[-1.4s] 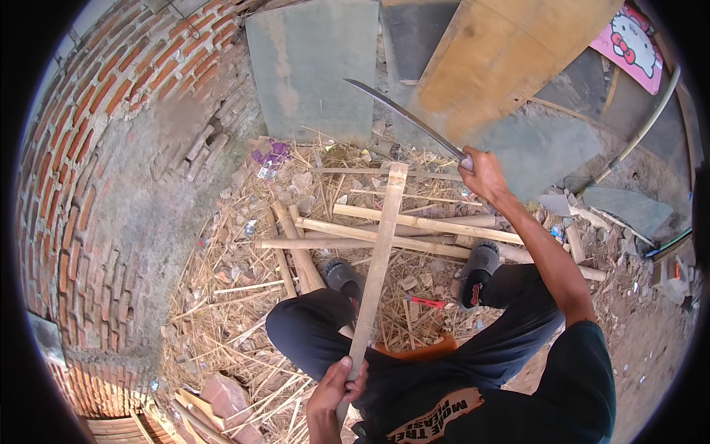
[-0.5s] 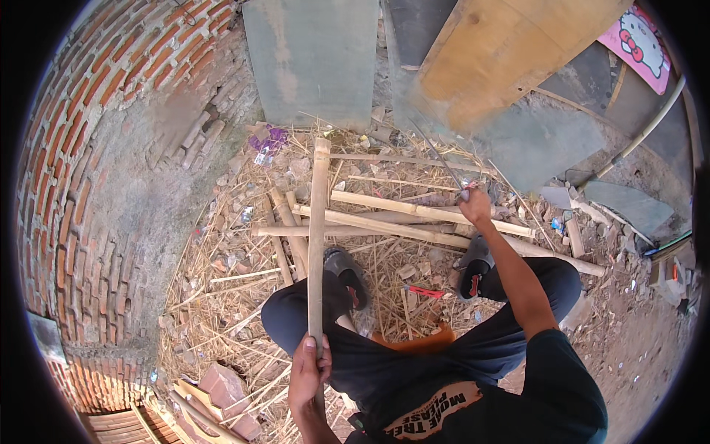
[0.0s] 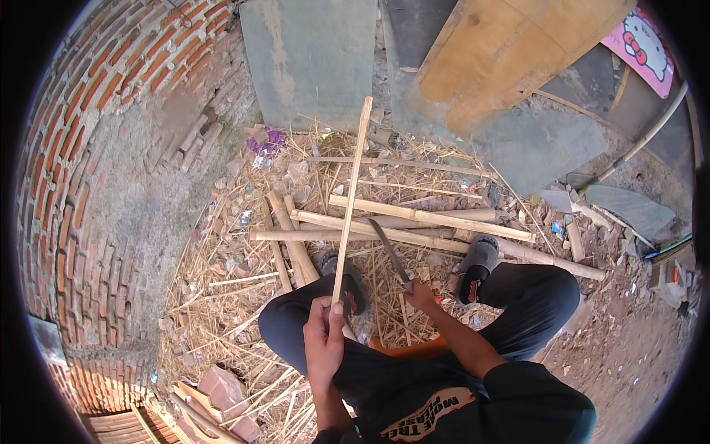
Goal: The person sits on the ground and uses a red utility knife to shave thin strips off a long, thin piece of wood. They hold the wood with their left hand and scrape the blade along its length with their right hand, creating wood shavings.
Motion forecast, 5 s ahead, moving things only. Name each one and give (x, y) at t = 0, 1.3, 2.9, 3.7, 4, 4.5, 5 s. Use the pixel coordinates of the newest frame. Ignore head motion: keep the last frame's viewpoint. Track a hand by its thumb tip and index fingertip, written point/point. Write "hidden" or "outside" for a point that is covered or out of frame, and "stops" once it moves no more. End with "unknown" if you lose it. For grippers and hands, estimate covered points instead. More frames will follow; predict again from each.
long flat bamboo strip: (343, 253) (377, 262) (378, 251) (390, 257) (393, 261) (396, 271) (393, 278)
red utility knife: (436, 300) (436, 300) (426, 270) (441, 250) (429, 270) (426, 277) (432, 275)
left hand: (338, 305)/(342, 306) (365, 307)/(350, 299) (351, 309)/(364, 311) (366, 303)/(383, 313) (376, 308)/(379, 314) (382, 313)/(380, 311) (380, 318)/(380, 323)
right hand: (402, 294)/(410, 288) (416, 308)/(420, 302) (420, 260)/(418, 259) (443, 232)/(444, 223) (432, 256)/(432, 235) (423, 264)/(425, 241) (430, 251)/(434, 231)

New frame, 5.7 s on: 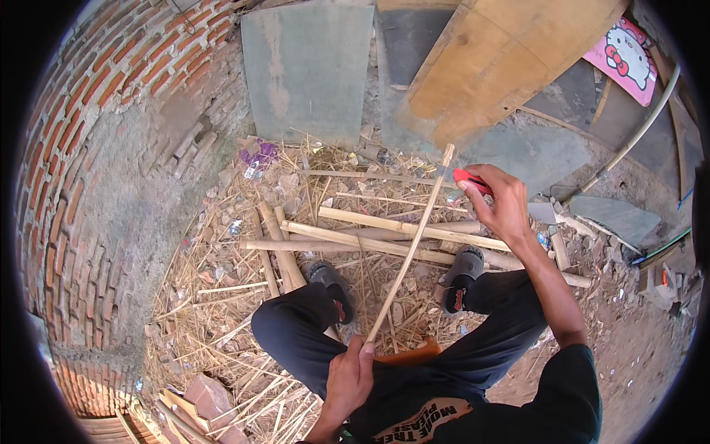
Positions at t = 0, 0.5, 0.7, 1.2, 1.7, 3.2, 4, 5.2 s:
long flat bamboo strip: (390, 297) (367, 292) (361, 286) (379, 283) (390, 291) (388, 289) (387, 288) (405, 302)
red utility knife: (468, 180) (486, 216) (450, 202) (407, 266) (436, 231) (425, 272) (472, 213) (474, 221)
left hand: (370, 347)/(368, 349) (346, 329)/(356, 348) (344, 320)/(360, 330) (366, 319)/(368, 324) (376, 330)/(373, 336) (378, 324)/(373, 325) (375, 334)/(372, 337) (387, 344)/(383, 344)
right hand: (469, 175)/(473, 167) (468, 220)/(476, 216) (443, 209)/(448, 203) (400, 277)/(405, 258) (424, 242)/(427, 226) (419, 281)/(424, 264) (467, 220)/(470, 217) (467, 225)/(471, 218)

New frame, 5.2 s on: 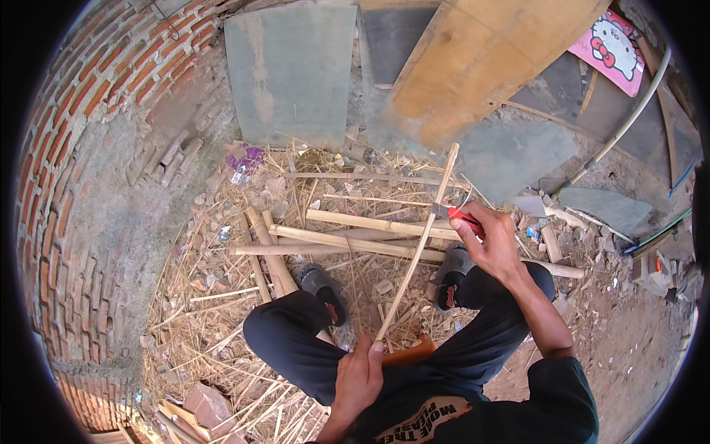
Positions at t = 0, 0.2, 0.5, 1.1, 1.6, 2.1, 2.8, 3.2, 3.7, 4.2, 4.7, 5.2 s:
long flat bamboo strip: (396, 302) (396, 302) (395, 304) (388, 294) (388, 290) (397, 282) (393, 282) (389, 284) (391, 303) (388, 308) (376, 311) (383, 295)
red utility knife: (461, 218) (455, 222) (473, 185) (456, 221) (450, 212) (454, 213) (423, 279) (421, 275) (453, 229) (457, 217) (463, 227) (406, 294)
left hand: (379, 344)/(376, 345) (378, 344)/(375, 344) (373, 349)/(368, 350) (369, 339)/(364, 342) (372, 337)/(365, 334) (405, 303)/(397, 290) (402, 301)/(390, 290) (395, 299)/(385, 296) (395, 321)/(386, 320) (389, 331)/(379, 328) (380, 326)/(378, 324) (391, 310)/(384, 306)
right hand: (454, 223)/(458, 215) (451, 227)/(454, 216) (466, 188)/(469, 181) (435, 225)/(432, 210) (424, 220)/(419, 224) (430, 219)/(426, 219) (411, 292)/(419, 273) (409, 290)/(416, 271) (444, 234)/(452, 221) (447, 222)/(455, 209) (455, 232)/(458, 229) (397, 305)/(403, 288)

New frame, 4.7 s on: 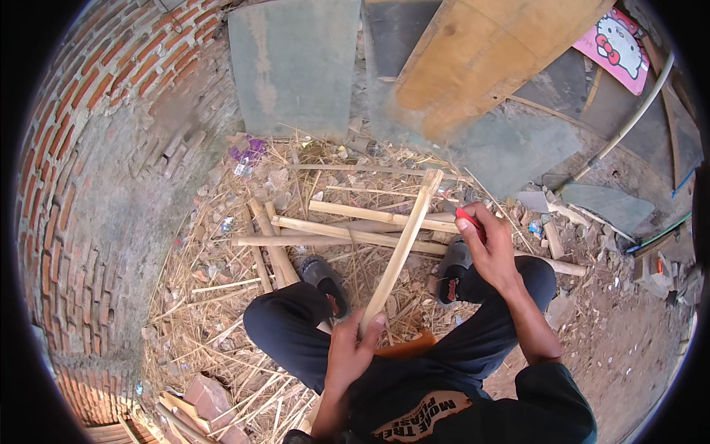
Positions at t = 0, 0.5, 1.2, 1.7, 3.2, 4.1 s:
long flat bamboo strip: (377, 302) (384, 286) (388, 294) (384, 296) (378, 299) (386, 290)
red utility knife: (466, 219) (408, 285) (447, 232) (458, 223) (468, 225) (426, 262)
left hand: (381, 317)/(379, 316) (392, 301)/(386, 296) (392, 313)/(383, 313) (387, 316)/(378, 314) (377, 320)/(376, 319) (387, 316)/(382, 312)
right hand: (458, 223)/(460, 221) (399, 296)/(405, 279) (435, 242)/(443, 229) (443, 231)/(450, 221) (459, 229)/(465, 221) (416, 274)/(424, 258)

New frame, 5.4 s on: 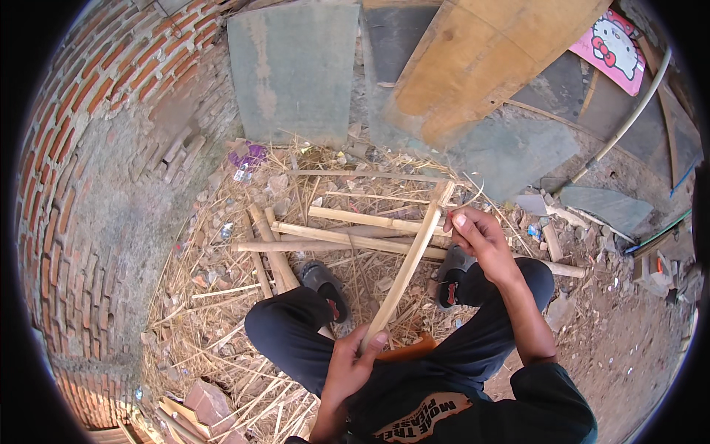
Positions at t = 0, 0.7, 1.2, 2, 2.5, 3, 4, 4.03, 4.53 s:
long flat bamboo strip: (388, 305) (378, 303) (376, 310) (343, 307) (357, 291) (371, 285) (361, 302) (360, 302) (370, 298)
red utility knife: (461, 222) (453, 212) (463, 212) (486, 184) (434, 234) (392, 284) (435, 236) (428, 246) (391, 291)
left hand: (384, 335)/(385, 332) (381, 321)/(370, 323) (376, 330)/(369, 325) (346, 325)/(345, 323) (351, 308)/(372, 313) (364, 299)/(379, 315) (354, 317)/(363, 342) (355, 316)/(363, 339) (366, 309)/(373, 315)
right hand: (452, 221)/(446, 228) (447, 218)/(451, 202) (449, 222)/(446, 223) (471, 197)/(469, 193) (424, 245)/(427, 227) (386, 297)/(389, 275) (425, 243)/(429, 233) (417, 255)/(421, 242) (387, 302)/(390, 283)

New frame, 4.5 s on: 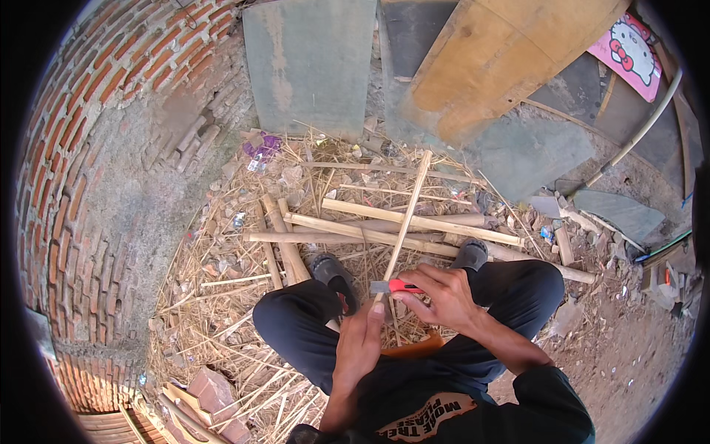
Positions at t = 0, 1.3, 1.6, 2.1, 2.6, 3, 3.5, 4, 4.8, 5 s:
long flat bamboo strip: (380, 293) (384, 308) (370, 302) (185, 240) (132, 283) (292, 238) (352, 239) (422, 217) (450, 210) (454, 201)
red utility knife: (403, 286) (457, 219) (471, 217) (480, 219) (476, 235) (459, 246) (504, 223) (571, 187) (597, 151) (600, 139)
left hand: (377, 304)/(383, 310) (368, 331)/(370, 352) (363, 323)/(364, 334) (192, 295)/(217, 310) unknown
right hand: (398, 298)/(402, 279) (458, 202)/(442, 219) (448, 215)/(448, 212) (461, 222)/(457, 217) (455, 233)/(444, 228) (454, 229)/(425, 220) (492, 213)/(475, 196) (559, 167)/(556, 182) (591, 126)/(588, 135) (602, 114)/(584, 113)

